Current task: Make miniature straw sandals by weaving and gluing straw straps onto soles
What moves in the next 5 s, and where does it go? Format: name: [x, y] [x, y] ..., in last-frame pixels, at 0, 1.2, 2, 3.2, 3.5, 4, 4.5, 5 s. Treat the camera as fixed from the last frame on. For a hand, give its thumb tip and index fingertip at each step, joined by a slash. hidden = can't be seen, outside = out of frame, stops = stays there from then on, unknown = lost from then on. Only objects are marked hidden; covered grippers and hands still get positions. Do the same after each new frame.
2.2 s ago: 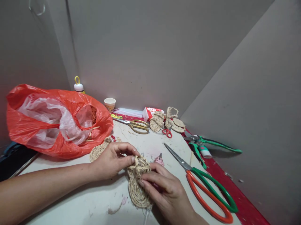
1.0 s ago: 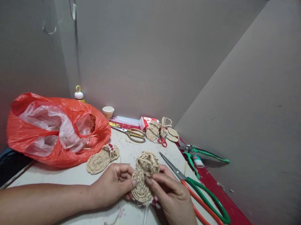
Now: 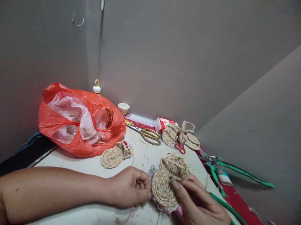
miniature woven straw sandal: [169, 182] [167, 189] [169, 189] [170, 187] [167, 188] [149, 178] [147, 180] [147, 182]
left hand: [152, 198]/[147, 195] [157, 179]/[142, 185] [140, 174]/[131, 173] [154, 167]/[148, 184] [161, 176]/[156, 168] [152, 168]/[149, 168] [148, 174]/[154, 177] [152, 177]/[153, 177]
right hand: [171, 184]/[174, 184] [173, 184]/[170, 189] [173, 184]/[171, 190] [174, 183]/[173, 187] [172, 185]/[170, 189] [184, 180]/[182, 181] [163, 194]/[164, 201] [162, 191]/[164, 197]

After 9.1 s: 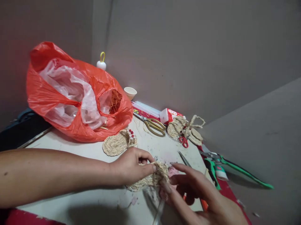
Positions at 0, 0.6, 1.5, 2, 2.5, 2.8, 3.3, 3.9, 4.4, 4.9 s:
miniature woven straw sandal: [148, 176] [151, 177] [152, 174] [151, 168] [153, 164] [154, 163] [158, 166] [162, 170] stops
left hand: [154, 168]/[157, 171] [154, 170]/[159, 172] [156, 163]/[158, 166] [150, 158]/[152, 157] [153, 155]/[152, 155] [153, 155]/[151, 154] [159, 155]/[152, 156] [169, 159]/[166, 158] [170, 159]/[163, 159] [168, 158]/[159, 157]
right hand: [166, 185]/[168, 167] [172, 184]/[169, 173] [183, 188]/[182, 177] unknown

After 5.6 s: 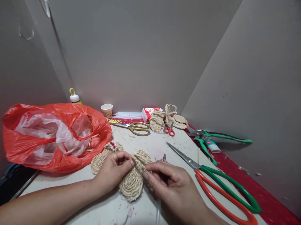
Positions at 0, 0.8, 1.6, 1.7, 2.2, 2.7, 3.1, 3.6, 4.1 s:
miniature woven straw sandal: [135, 176] [130, 179] [135, 179] [135, 180] [135, 181] stops
left hand: [137, 162]/[134, 165] [135, 163]/[131, 158] [139, 169]/[137, 169] [139, 169]/[140, 171] [137, 172]/[141, 174] [137, 173]/[139, 177] [138, 173]/[138, 178] [139, 173]/[140, 177] [140, 170]/[140, 174]
right hand: [146, 171]/[144, 175] [152, 169]/[150, 160] [155, 168]/[150, 171] [157, 171]/[147, 175] [150, 169]/[146, 176] [147, 166]/[141, 175] [143, 165]/[144, 176] [143, 166]/[145, 176] [143, 162]/[137, 160]

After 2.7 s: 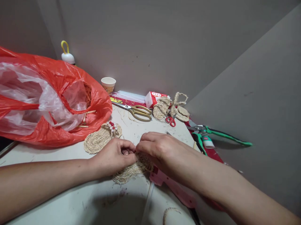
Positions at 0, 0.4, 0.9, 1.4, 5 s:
miniature woven straw sandal: [133, 167] [133, 168] [133, 169] [134, 169] [140, 165]
pink hot glue gun: [168, 182] [168, 182] [168, 182] [168, 182] [176, 193]
left hand: [136, 158]/[138, 162] [138, 158]/[137, 163] [139, 159]/[139, 162] [140, 156]/[138, 159] [141, 148]/[139, 149]
right hand: [149, 152]/[141, 161] [145, 151]/[143, 162] [145, 152]/[145, 162] [149, 149]/[141, 146] [154, 190]/[153, 192]

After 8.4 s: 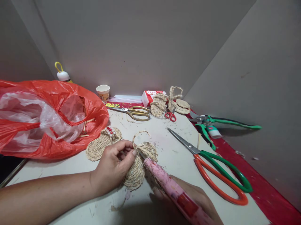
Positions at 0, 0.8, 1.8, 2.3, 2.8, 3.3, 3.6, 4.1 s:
miniature woven straw sandal: [139, 166] [142, 166] [137, 160] [138, 163] [143, 167] [147, 178] [148, 184] [152, 182]
pink hot glue gun: [174, 192] [176, 187] [193, 181] [160, 151] stops
left hand: [135, 151]/[136, 152] [134, 153]/[134, 155] [128, 146]/[128, 148] [130, 151]/[130, 152] [135, 154]/[133, 154] [135, 161]/[136, 163] [135, 166]/[136, 169] [143, 171]/[141, 159]
right hand: [157, 191]/[152, 188] [154, 183]/[154, 194] [186, 186]/[188, 186] [160, 164]/[157, 151] [143, 169]/[150, 173] [142, 165]/[143, 155] [141, 165]/[144, 157] [144, 165]/[146, 158]

